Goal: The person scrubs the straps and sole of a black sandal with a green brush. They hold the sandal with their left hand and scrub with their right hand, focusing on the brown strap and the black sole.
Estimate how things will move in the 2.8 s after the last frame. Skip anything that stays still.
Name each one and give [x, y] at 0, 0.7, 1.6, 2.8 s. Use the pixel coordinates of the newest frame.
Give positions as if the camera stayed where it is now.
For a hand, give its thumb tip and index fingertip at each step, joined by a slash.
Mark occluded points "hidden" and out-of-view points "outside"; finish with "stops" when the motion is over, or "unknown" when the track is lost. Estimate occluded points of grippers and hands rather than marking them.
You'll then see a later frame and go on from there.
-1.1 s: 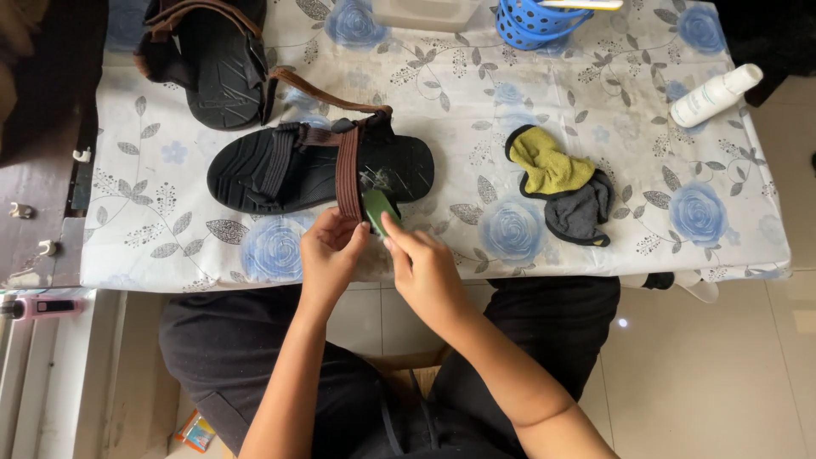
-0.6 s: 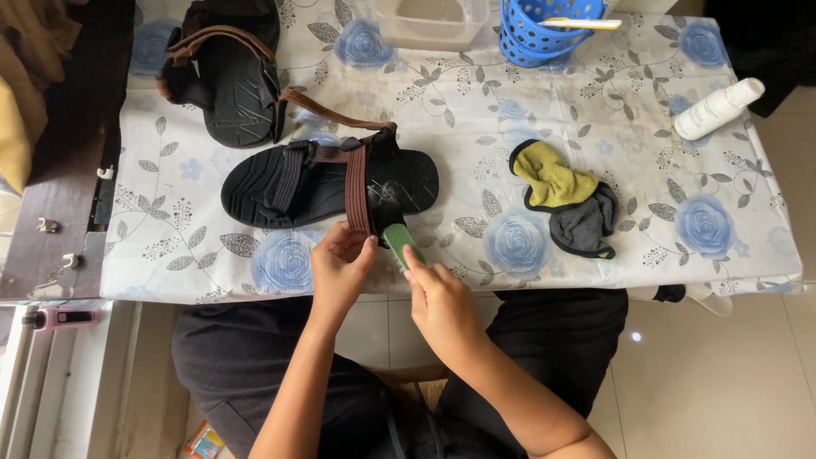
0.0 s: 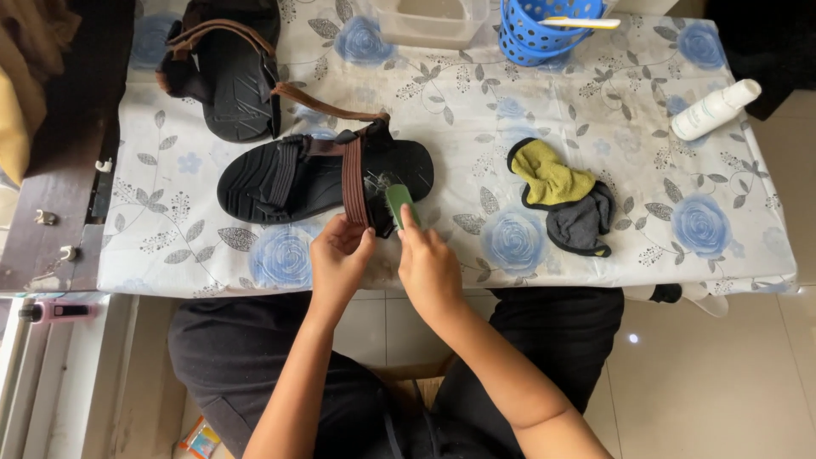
green scrub brush: [400, 204] [402, 230] [400, 220] [401, 246]
right hand: [404, 241]/[403, 213] [404, 262]/[401, 230] [400, 249]/[403, 219] [409, 276]/[402, 242]

